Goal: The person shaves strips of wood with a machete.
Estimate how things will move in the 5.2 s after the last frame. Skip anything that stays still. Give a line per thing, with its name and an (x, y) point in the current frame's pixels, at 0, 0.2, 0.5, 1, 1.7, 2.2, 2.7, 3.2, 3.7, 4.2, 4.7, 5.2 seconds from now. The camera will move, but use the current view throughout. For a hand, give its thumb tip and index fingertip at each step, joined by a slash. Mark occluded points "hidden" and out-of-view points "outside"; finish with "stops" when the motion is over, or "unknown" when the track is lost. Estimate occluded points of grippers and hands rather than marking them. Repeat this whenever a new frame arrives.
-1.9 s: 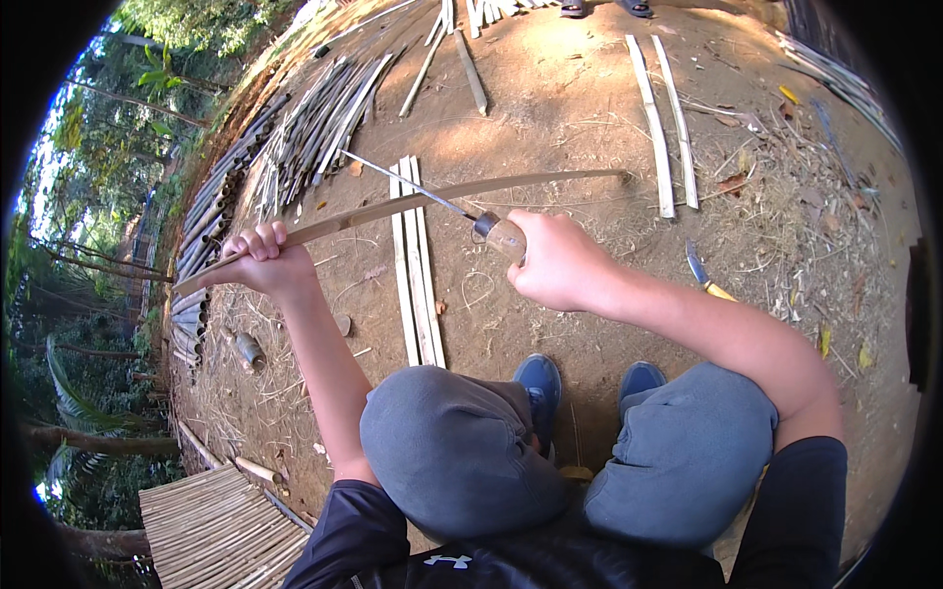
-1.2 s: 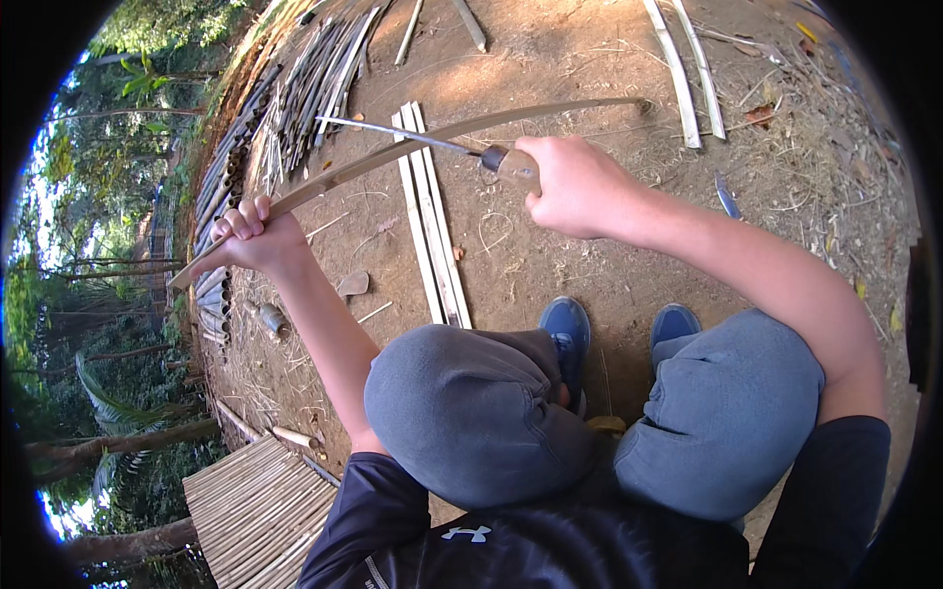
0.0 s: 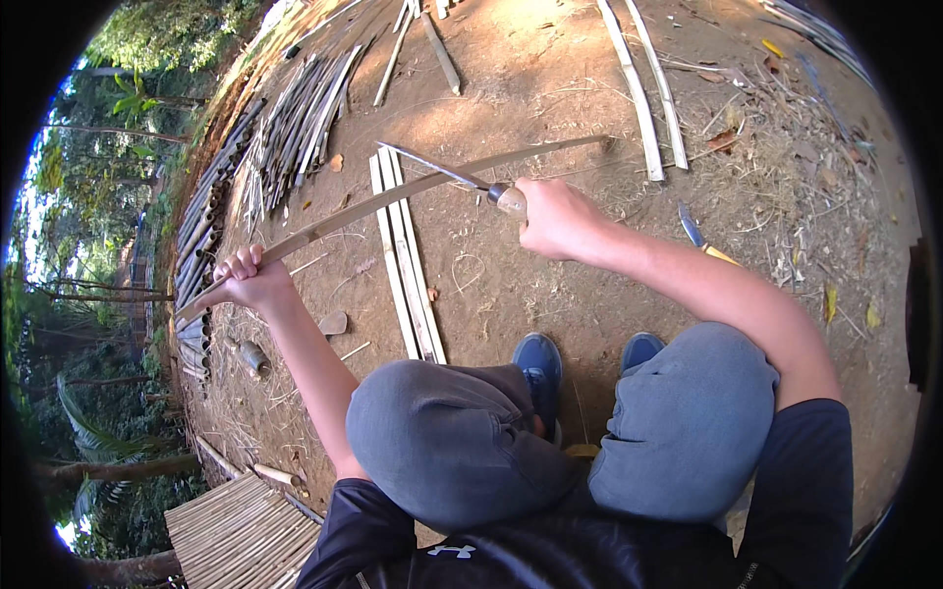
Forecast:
long bamboo strip: (389, 197) (392, 194) (392, 191) (400, 188) (404, 183) (402, 184) (399, 184) (361, 195) (371, 201) (398, 195) (409, 196) (397, 203)
machete with wooden handle: (480, 184) (501, 169) (507, 166) (524, 164) (586, 159) (585, 174) (617, 159) (606, 164) (598, 193) (630, 182) (615, 197) (601, 190)
left hand: (200, 317)/(229, 272) (200, 315)/(229, 269) (199, 317)/(226, 269) (196, 315)/(222, 269) (195, 309)/(223, 264) (192, 308)/(220, 266) (192, 309)/(221, 267) (194, 257)/(225, 240) (205, 244)/(239, 245) (224, 241)/(241, 252) (228, 248)/(239, 253) (228, 258)/(241, 258)
right hand: (543, 225)/(532, 211) (553, 215)/(544, 202) (561, 209)/(554, 192) (570, 202)/(568, 192) (611, 194)/(609, 184) (619, 200)/(617, 188) (637, 194)/(639, 181) (630, 193)/(634, 184) (616, 223)/(621, 210) (636, 217)/(640, 206) (625, 235)/(629, 226) (604, 235)/(607, 224)

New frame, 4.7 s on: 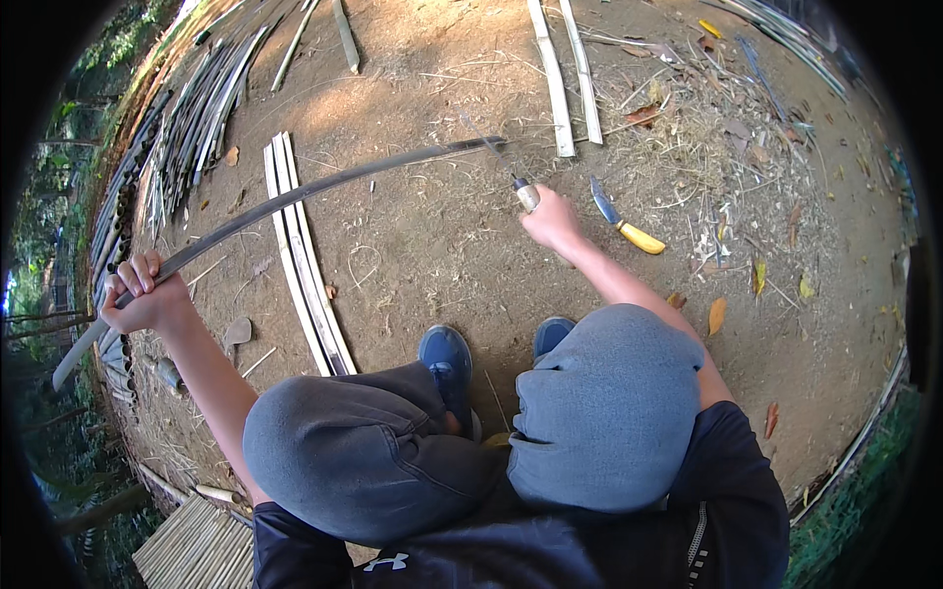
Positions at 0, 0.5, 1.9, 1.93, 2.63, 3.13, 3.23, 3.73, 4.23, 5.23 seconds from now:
long bamboo strip: (286, 199) (274, 208) (295, 202) (296, 201) (296, 200) (297, 200) (296, 201) (290, 205) (224, 213) (202, 244)
machete with wooden handle: (516, 177) (500, 170) (469, 185) (467, 188) (492, 177) (516, 173) (522, 170) (526, 173) (476, 151) (424, 163)
left hand: (110, 289)/(121, 293) (112, 300)/(123, 297) (118, 297)/(134, 306) (119, 295)/(135, 303) (125, 296)/(136, 303) (127, 299)/(138, 307) (126, 299)/(138, 308) (123, 296)/(134, 299) (93, 302)/(117, 225) (99, 321)/(134, 268)
right hand: (527, 216)/(531, 206) (504, 218)/(508, 205) (491, 223)/(495, 205) (490, 226)/(493, 208) (513, 211)/(514, 197) (535, 211)/(538, 195) (539, 205)/(543, 191) (535, 209)/(541, 200) (506, 191)/(510, 182) (465, 206)/(469, 189)

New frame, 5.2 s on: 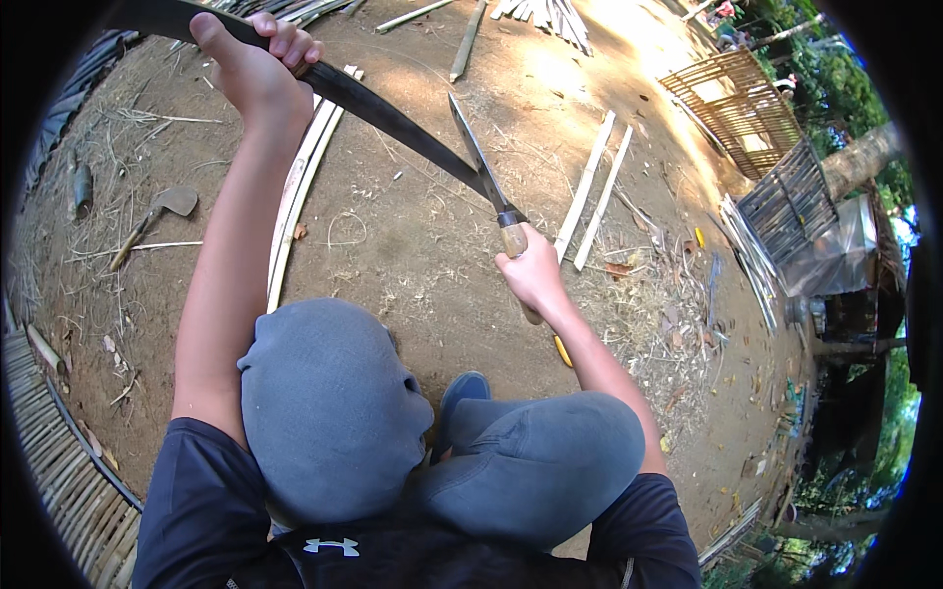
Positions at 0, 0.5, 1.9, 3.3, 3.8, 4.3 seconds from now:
long bamboo strip: (354, 97) (363, 108) (371, 128) stops
machete with wooden handle: (500, 203) (477, 199) (493, 231) (496, 220) (503, 231) (494, 232)
left hand: (185, 30)/(269, 35) (167, 48)/(253, 47) (145, 64)/(222, 52) (143, 56)/(211, 47) (144, 55)/(209, 47) (135, 58)/(200, 46)
right hand: (504, 254)/(512, 245) (487, 252)/(496, 235) (496, 275)/(504, 262) (500, 269)/(502, 252) (505, 275)/(507, 263) (495, 280)/(500, 266)

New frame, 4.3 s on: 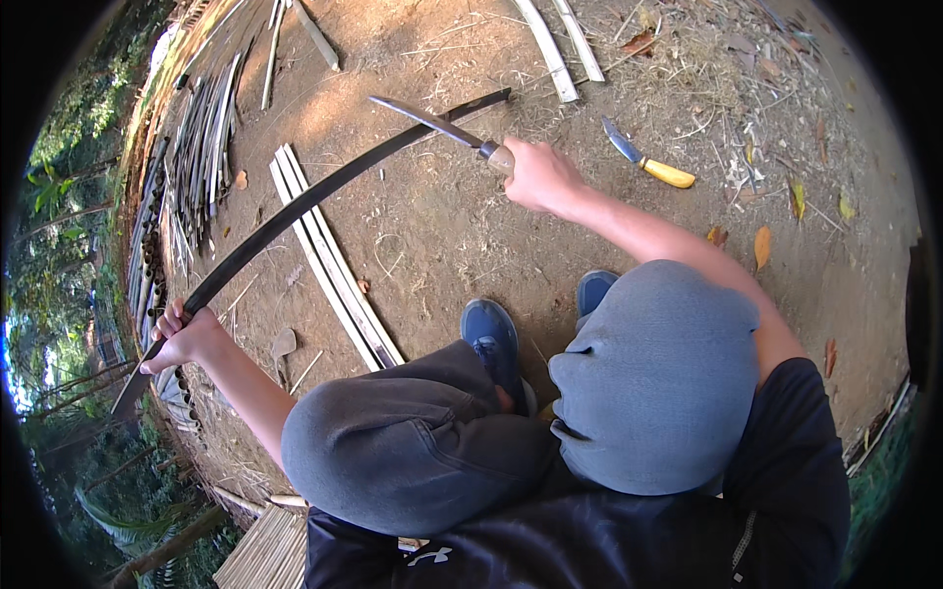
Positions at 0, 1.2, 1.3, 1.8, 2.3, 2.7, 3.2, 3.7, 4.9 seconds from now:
machete with wooden handle: (474, 143) (521, 126) (529, 117) (511, 132) (477, 135) (491, 129) (518, 114) (478, 153) (520, 141)
left hand: (144, 378)/(158, 332) (146, 368)/(161, 325) (144, 366)/(162, 326) (144, 374)/(159, 332) (143, 367)/(160, 327) (142, 371)/(159, 331) (145, 372)/(161, 328) (148, 334)/(163, 333) (147, 335)/(159, 333)
right hand: (522, 180)/(516, 161) (554, 164)/(551, 146) (558, 154)/(556, 137) (542, 166)/(542, 150) (512, 172)/(511, 158) (525, 165)/(522, 151) (539, 153)/(544, 141) (520, 188)/(523, 174) (550, 177)/(551, 160)

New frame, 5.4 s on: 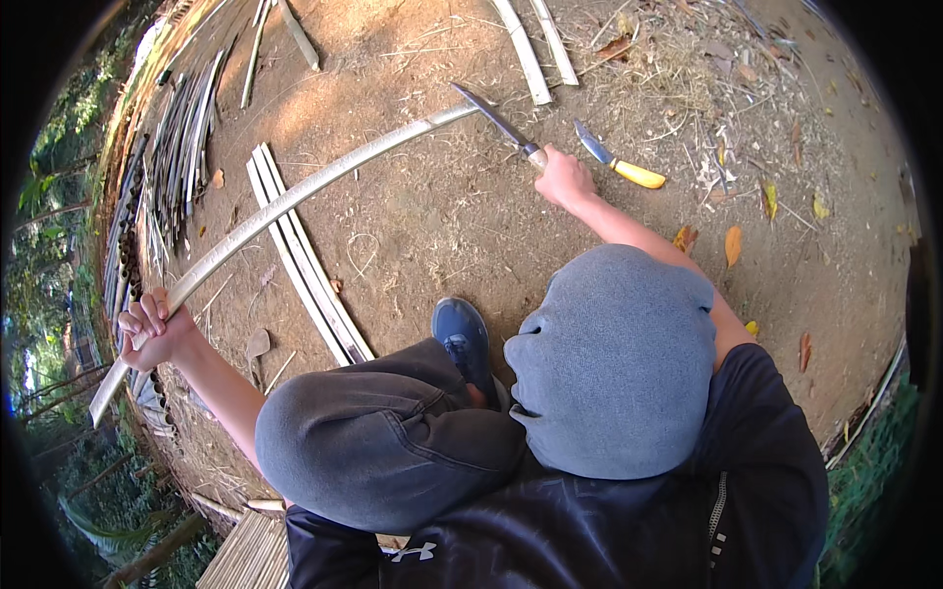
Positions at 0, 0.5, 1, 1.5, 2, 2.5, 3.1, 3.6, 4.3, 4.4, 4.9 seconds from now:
long bamboo strip: (280, 206) (270, 216) (248, 226) (234, 234) (273, 215) (274, 211) (278, 211) (276, 207) (287, 200) (293, 195) (287, 201)
machete with wooden handle: (522, 143) (545, 118) (449, 152) (443, 150) (422, 165) (415, 176) (444, 153) (442, 156) (450, 145) (468, 144) (487, 136)
left hand: (127, 330)/(138, 330) (128, 338)/(133, 327) (119, 367)/(115, 298) (120, 364)/(124, 305) (125, 364)/(139, 327) (121, 369)/(133, 329) (122, 360)/(136, 322) (114, 371)/(128, 329) (120, 368)/(132, 326) (120, 360)/(134, 318) (116, 365)/(129, 326)
right hand: (548, 175)/(548, 158) (555, 157)/(558, 153) (497, 181)/(498, 166) (483, 187)/(481, 167) (468, 205)/(466, 191) (468, 206)/(461, 186) (485, 191)/(483, 175) (491, 189)/(483, 173) (498, 180)/(491, 163) (508, 177)/(502, 160) (521, 173)/(518, 157)

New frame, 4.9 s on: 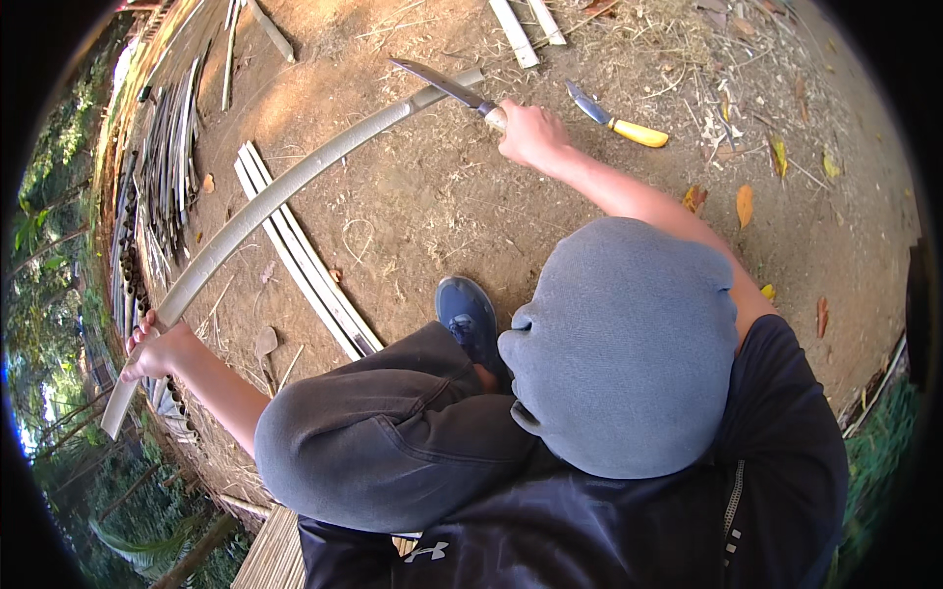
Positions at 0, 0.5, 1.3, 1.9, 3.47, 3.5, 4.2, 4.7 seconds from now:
long bamboo strip: (276, 193) (276, 193) (185, 254) (152, 275) (141, 248) (142, 247) (157, 229) (185, 220)
machete with wooden handle: (477, 103) (519, 94) (319, 129) (236, 105) (189, 206) (200, 195) (285, 109) (303, 159)
left hand: (124, 383)/(132, 342) (127, 375)/(137, 333) (109, 371)/(116, 326) (90, 364)/(104, 315) (66, 318)/(85, 329) (66, 318)/(85, 329) (71, 322)/(86, 333) (80, 341)/(98, 349)
right hand: (517, 138)/(512, 122) (544, 130)/(546, 117) (393, 146)/(389, 134) (314, 123)/(318, 99) (286, 231)/(283, 202) (292, 225)/(291, 197) (354, 137)/(358, 124) (380, 176)/(358, 138)

